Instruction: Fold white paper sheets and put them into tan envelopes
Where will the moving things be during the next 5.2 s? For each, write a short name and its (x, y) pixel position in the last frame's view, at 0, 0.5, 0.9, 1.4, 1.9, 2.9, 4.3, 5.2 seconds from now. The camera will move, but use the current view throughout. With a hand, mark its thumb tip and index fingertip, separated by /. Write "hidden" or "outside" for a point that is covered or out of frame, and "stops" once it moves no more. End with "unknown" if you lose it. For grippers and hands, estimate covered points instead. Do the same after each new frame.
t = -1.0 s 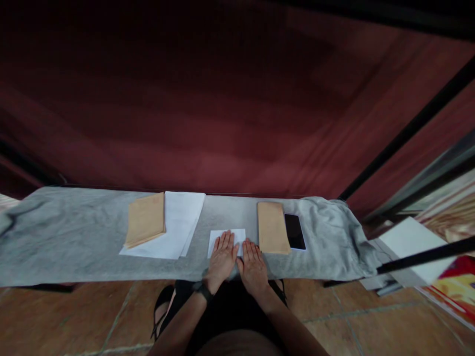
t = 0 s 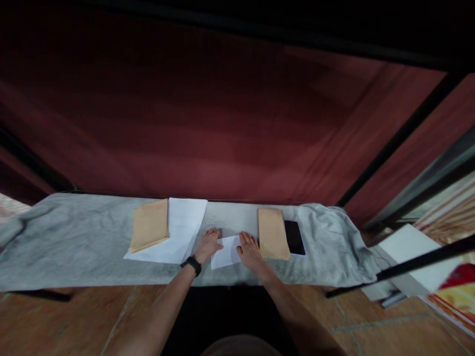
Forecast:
folded white paper sheet: (227, 251) (229, 239) (225, 251) stops
left hand: (219, 246)/(220, 242) (217, 250)/(222, 248) (210, 272)/(224, 258) (222, 260)/(221, 245) (214, 260)/(208, 246) (217, 274)/(216, 256) (218, 258)/(213, 244) (218, 258)/(214, 244)
right hand: (240, 248)/(238, 235) (250, 235)/(247, 222) (228, 261)/(227, 249) (226, 255)/(227, 241) (235, 254)/(241, 240) (222, 276)/(222, 259) (227, 264)/(227, 251) (235, 265)/(242, 248)

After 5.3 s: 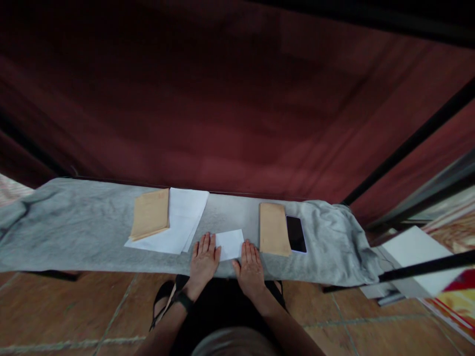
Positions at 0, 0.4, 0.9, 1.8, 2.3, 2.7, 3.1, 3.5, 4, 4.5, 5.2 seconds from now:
right hand: (235, 261)/(244, 244) (238, 262)/(244, 247) (229, 249)/(230, 235) (235, 255)/(232, 243) (233, 255)/(232, 243) (232, 255)/(232, 244) (235, 261)/(234, 246) (239, 271)/(235, 256) (233, 254)/(230, 242) (225, 237)/(222, 228) (219, 244)/(216, 235)

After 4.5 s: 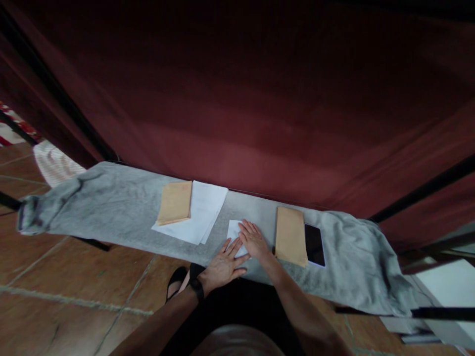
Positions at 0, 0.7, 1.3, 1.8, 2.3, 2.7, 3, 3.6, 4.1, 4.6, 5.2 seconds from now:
left hand: (245, 272)/(250, 256) (245, 276)/(249, 259) (244, 275)/(251, 256) (243, 272)/(249, 256) (234, 271)/(243, 255) (245, 256)/(246, 238) (254, 247)/(251, 231) (237, 236)/(231, 220) (249, 245)/(247, 229) (233, 246)/(231, 232) (233, 238)/(231, 232)
right hand: (241, 235)/(239, 225) (235, 241)/(232, 231) (242, 234)/(240, 225) (246, 253)/(244, 240) (251, 269)/(247, 254) stops

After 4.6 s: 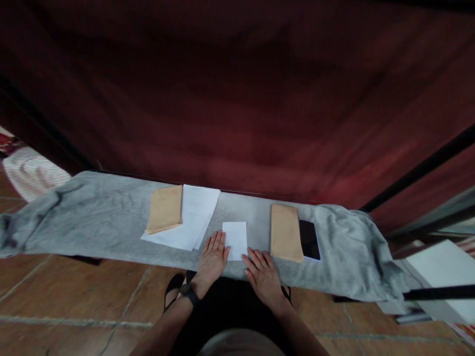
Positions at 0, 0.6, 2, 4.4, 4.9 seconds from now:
folded white paper sheet: (235, 241) (232, 245) (241, 249) (237, 253) (237, 254)
tan envelope: (165, 209) (165, 209) (165, 209) (130, 225) (207, 250)
left hand: (227, 250)/(224, 235) (226, 242)/(224, 235) (244, 259)/(242, 242) (146, 237)/(139, 240) (228, 277)/(218, 280)
right hand: (247, 272)/(242, 258) (247, 271)/(243, 258) (257, 253)/(254, 242) (256, 258)/(253, 246) (230, 259)/(225, 259)

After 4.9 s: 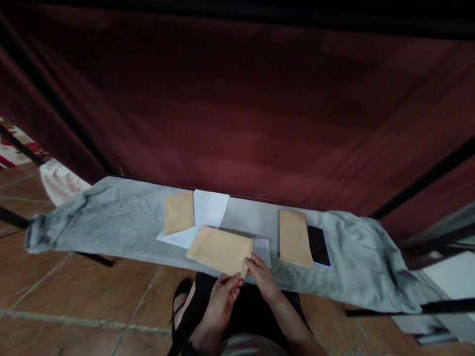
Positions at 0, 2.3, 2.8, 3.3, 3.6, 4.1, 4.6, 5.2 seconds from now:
tan envelope: (220, 250) (256, 288) (261, 307) (260, 306) (254, 303) (249, 300) (222, 273) (212, 266)
left hand: (241, 276)/(231, 279) (239, 303)/(251, 271) (240, 313)/(258, 289) (245, 313)/(262, 292) (248, 313)/(263, 288) (245, 310)/(260, 289) (219, 284)/(227, 258) (214, 275)/(213, 247)
right hand: (243, 258)/(238, 259) (277, 280)/(267, 285) (255, 283)/(251, 278) (225, 286)/(227, 276) (231, 297)/(231, 274) (229, 292)/(232, 265) unknown

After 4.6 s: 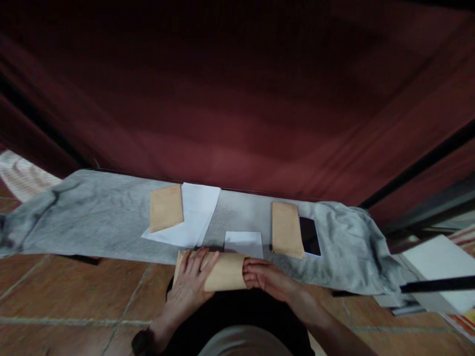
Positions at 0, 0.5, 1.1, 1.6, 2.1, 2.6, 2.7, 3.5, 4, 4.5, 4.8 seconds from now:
folded white paper sheet: (243, 244) (244, 246) (244, 245) (257, 229) (249, 249) (247, 248) (247, 249) hidden hidden hidden hidden
tan envelope: (212, 271) (201, 264) (198, 264) (199, 262) (199, 264) (218, 261) (219, 261) (221, 254) (239, 231) (235, 231) (233, 230)
left hand: (210, 281)/(217, 255) (204, 272)/(202, 244) (201, 273)/(198, 245) (202, 274)/(198, 245) (203, 275)/(201, 245) (220, 272)/(221, 241) (220, 272)/(222, 241) (220, 263)/(224, 238) (240, 256)/(233, 247) (229, 254)/(225, 239) (219, 252)/(222, 236)

